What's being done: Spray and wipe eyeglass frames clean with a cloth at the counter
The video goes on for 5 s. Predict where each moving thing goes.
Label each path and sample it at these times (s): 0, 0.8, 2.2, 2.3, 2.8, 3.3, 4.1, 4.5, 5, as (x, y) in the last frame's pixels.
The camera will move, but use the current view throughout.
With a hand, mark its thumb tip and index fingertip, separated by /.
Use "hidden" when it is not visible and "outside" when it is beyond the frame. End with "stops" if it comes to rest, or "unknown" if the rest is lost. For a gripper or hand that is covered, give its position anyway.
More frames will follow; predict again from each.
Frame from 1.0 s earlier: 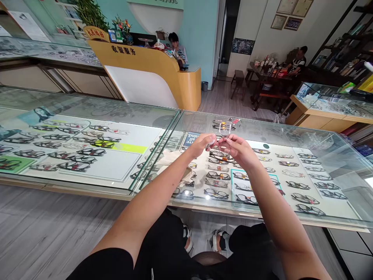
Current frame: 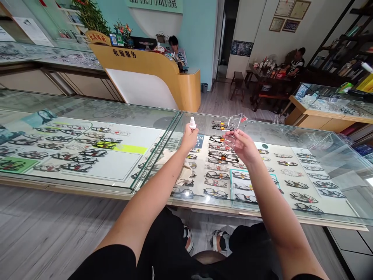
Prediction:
cream cleaning cloth: (182, 171) (182, 171) (173, 167) (176, 164) (179, 170) (171, 178) (172, 196) (163, 199) (183, 174)
left hand: (197, 130)/(195, 127) (192, 129)/(183, 121) (171, 156)/(162, 150) (170, 155)/(163, 145) (174, 169)/(162, 155) (165, 176)/(161, 162) (171, 211)/(172, 197) (164, 203)/(162, 192) (179, 155)/(178, 155)

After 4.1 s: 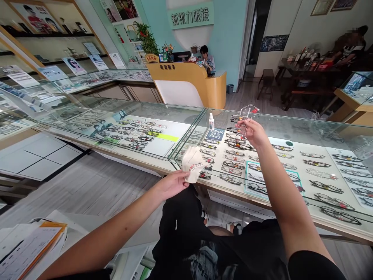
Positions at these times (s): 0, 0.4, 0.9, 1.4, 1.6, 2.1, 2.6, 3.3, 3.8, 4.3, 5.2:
clear-framed eyeglasses with red tag: (244, 120) (244, 120) (244, 120) (241, 121) (239, 121) (234, 122) (232, 125) stops
cream cleaning cloth: (193, 164) (187, 164) (200, 144) (220, 123) (227, 120) (232, 119) (232, 119) (234, 122) (235, 120) (234, 124) (234, 123)
left hand: (191, 174)/(193, 167) (187, 166)/(186, 160) (198, 130)/(198, 133) (222, 114)/(219, 118) (231, 117)/(226, 122) (234, 116)/(228, 124) (234, 118)/(232, 120) (234, 120)/(232, 121) (231, 119)/(233, 121) (228, 114)/(230, 125) (228, 115)/(231, 125)
right hand: (243, 121)/(247, 125) (243, 121)/(245, 124) (243, 121)/(246, 124) (241, 122)/(242, 126) (240, 122)/(241, 126) (234, 124)/(235, 129) (233, 125)/(233, 130) (230, 128)/(228, 129) (233, 126)/(230, 128) (231, 128)/(228, 132) (233, 127)/(230, 131)

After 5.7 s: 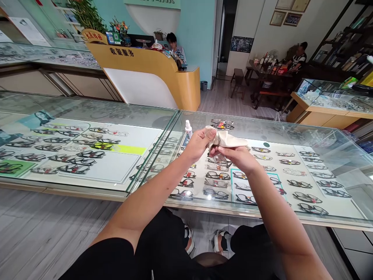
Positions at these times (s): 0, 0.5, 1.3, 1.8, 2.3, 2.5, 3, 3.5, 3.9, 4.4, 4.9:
clear-framed eyeglasses with red tag: (216, 145) (219, 144) (227, 136) (227, 144) (230, 144) (226, 133) (225, 138) stops
cream cleaning cloth: (222, 139) (220, 136) (216, 128) (207, 116) (217, 138) (222, 159) (228, 163) (222, 163) (226, 155) (224, 155) (214, 136)
left hand: (216, 130)/(216, 140) (223, 139)/(219, 134) (207, 120)/(213, 127) (211, 134)/(220, 127) (216, 137)/(217, 139) (225, 142)/(221, 148) (231, 148)/(224, 153) (231, 145)/(219, 151) (233, 153)/(227, 148) (226, 142)/(223, 148) (213, 129)/(215, 133)
right hand: (218, 148)/(213, 151) (220, 146)/(215, 146) (230, 138)/(228, 143) (230, 137)/(226, 143) (236, 135)/(235, 142) (233, 137)/(231, 133) (227, 139)/(224, 138) (228, 137)/(224, 139) (228, 136)/(225, 137) (230, 134)/(227, 137) (229, 137)/(225, 139)

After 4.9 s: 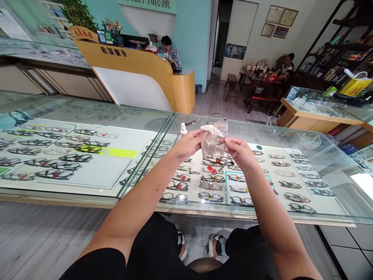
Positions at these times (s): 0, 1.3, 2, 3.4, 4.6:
clear-framed eyeglasses with red tag: (221, 141) (215, 148) (212, 149) (215, 151) (226, 138)
cream cleaning cloth: (210, 139) (211, 141) (211, 143) (210, 153) (219, 152)
left hand: (209, 132)/(211, 136) (217, 139)/(213, 141) (213, 135)/(212, 143) (212, 132)/(214, 143) (221, 142)/(219, 153)
right hand: (224, 140)/(220, 142) (215, 148)/(213, 154) (214, 147)/(211, 155) (218, 152)/(211, 152) (228, 139)/(228, 141)

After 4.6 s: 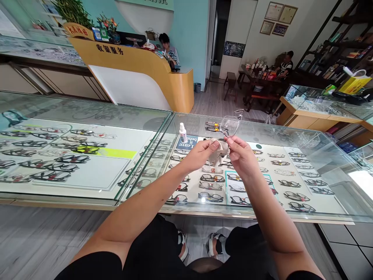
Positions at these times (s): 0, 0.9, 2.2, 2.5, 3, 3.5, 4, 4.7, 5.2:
clear-framed eyeglasses with red tag: (226, 138) (224, 138) (223, 138) (226, 137) (239, 129) (247, 125) (246, 126) (222, 130) (223, 129)
cream cleaning cloth: (218, 152) (221, 151) (218, 150) (221, 152) (211, 144) (190, 130) (190, 155) hidden hidden
left hand: (221, 142)/(218, 153) (225, 153)/(224, 148) (225, 147)/(221, 145) (219, 140)/(219, 150) (206, 131)/(209, 135) (194, 121)/(190, 131) (187, 147)/(192, 143) (217, 148)/(216, 123) (215, 141)/(206, 121)
right hand: (227, 140)/(228, 141) (224, 140)/(223, 141) (224, 140)/(222, 140) (228, 138)/(225, 139) (241, 131)/(237, 132) (245, 128)/(242, 128) (243, 129)/(241, 129) (229, 139)/(227, 139) (231, 137)/(241, 123)

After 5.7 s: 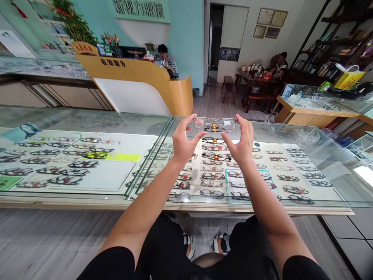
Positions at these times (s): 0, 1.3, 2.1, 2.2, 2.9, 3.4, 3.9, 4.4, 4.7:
clear-framed eyeglasses with red tag: (216, 124) hidden hidden hidden hidden hidden (264, 77) (218, 122) (217, 131)

